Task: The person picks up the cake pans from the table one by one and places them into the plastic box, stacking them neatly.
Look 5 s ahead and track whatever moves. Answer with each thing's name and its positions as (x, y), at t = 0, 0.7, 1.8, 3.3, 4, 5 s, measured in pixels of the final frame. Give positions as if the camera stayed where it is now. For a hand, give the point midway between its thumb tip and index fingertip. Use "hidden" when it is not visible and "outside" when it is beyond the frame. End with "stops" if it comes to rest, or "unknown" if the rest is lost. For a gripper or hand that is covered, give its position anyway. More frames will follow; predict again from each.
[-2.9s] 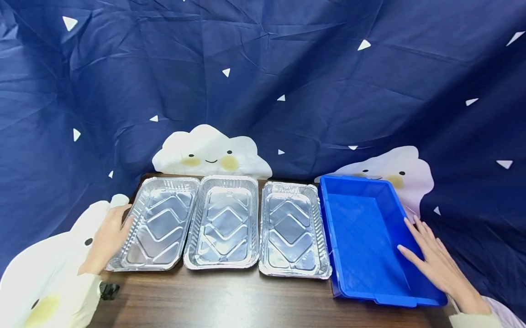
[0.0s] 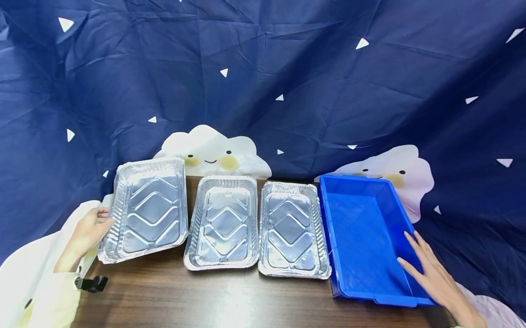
aluminum foil cake pan: (147, 209) (174, 201) (254, 206) (364, 230) (371, 239) (368, 240)
left hand: (117, 214) (144, 208) (225, 203) (344, 215) (355, 228) unknown

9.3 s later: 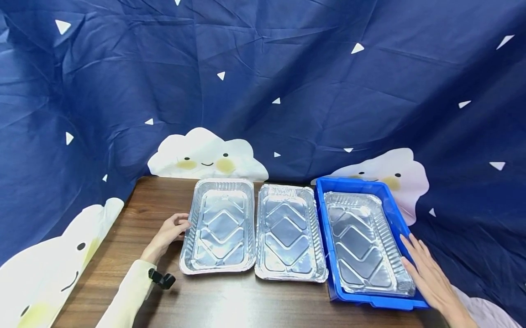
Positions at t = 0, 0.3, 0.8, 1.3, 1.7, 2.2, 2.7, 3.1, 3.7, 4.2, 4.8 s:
aluminum foil cake pan: (220, 226) (220, 226) (220, 226) (221, 225) (221, 226) (219, 226) (217, 220) (219, 215) (237, 211) (255, 206) (287, 218)
left hand: (196, 220) (198, 221) (197, 220) (198, 219) (197, 219) (197, 217) (192, 213) (193, 209) (210, 204) (228, 199) (259, 205)

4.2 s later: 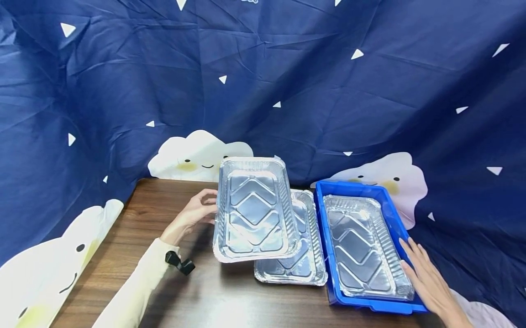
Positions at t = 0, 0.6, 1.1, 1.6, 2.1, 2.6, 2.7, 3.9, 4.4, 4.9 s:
aluminum foil cake pan: (255, 209) (287, 220) (302, 218) (320, 221) (334, 224) (350, 228) (352, 229) (370, 240) (367, 240) (364, 244)
left hand: (228, 201) (259, 207) (274, 205) (293, 204) (309, 206) (327, 211) (328, 212) (346, 226) (345, 235) (345, 230)

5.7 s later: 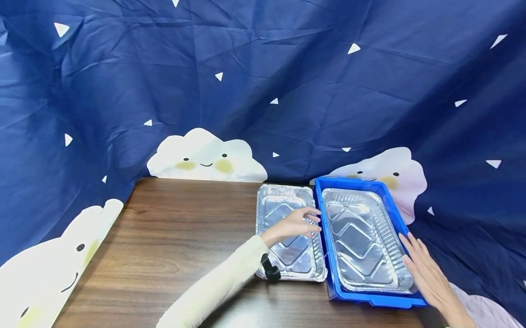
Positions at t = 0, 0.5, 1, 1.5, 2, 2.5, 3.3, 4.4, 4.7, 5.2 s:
left hand: (327, 222) (304, 221) (283, 217) (267, 219) (260, 223) (256, 227) (262, 235) (265, 237) (265, 237) (263, 232)

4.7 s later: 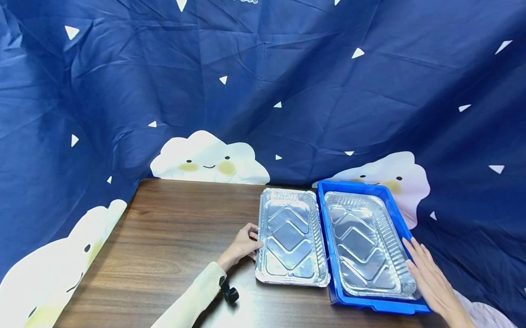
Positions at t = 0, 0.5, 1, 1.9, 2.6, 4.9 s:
aluminum foil cake pan: (291, 237) (290, 232) (289, 226) (309, 219) (338, 227) (369, 242)
left hand: (267, 239) (266, 234) (264, 226) (282, 217) (313, 223) (346, 238)

